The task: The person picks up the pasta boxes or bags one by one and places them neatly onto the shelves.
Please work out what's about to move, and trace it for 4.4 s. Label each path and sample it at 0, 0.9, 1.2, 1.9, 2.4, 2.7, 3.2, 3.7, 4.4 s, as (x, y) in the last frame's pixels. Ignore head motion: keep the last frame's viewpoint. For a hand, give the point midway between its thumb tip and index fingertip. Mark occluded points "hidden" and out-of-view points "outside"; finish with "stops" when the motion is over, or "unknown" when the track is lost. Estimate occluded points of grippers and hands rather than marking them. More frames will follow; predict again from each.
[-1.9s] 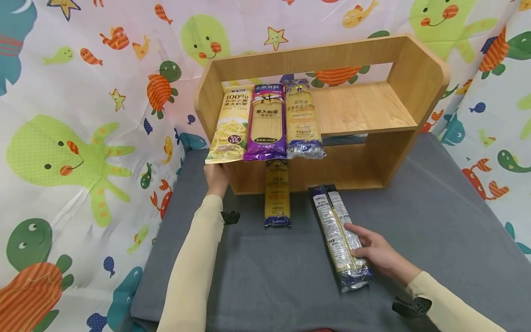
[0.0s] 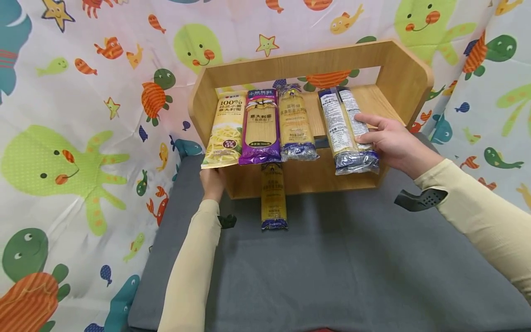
spaghetti bag with white printed label: (347, 129) (327, 117) stops
right hand: (353, 125) (333, 115) (333, 115) (336, 114) (373, 129) (370, 160) (327, 184) (291, 193) (276, 195)

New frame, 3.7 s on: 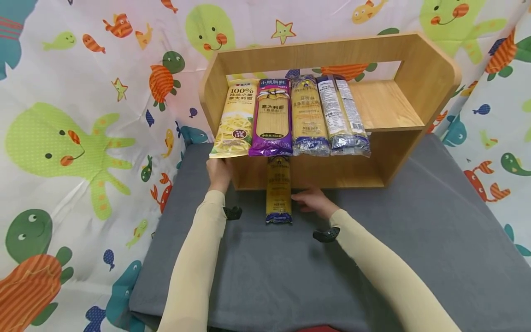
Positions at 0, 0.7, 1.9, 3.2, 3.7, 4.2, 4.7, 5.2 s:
yellow spaghetti bag with dark blue ends: (279, 186) (279, 188) (315, 220) (446, 199) (421, 137) (392, 118) (382, 110) (381, 110)
right hand: (298, 189) (283, 189) (320, 223) (458, 201) (429, 136) (398, 116) (386, 108) (384, 109)

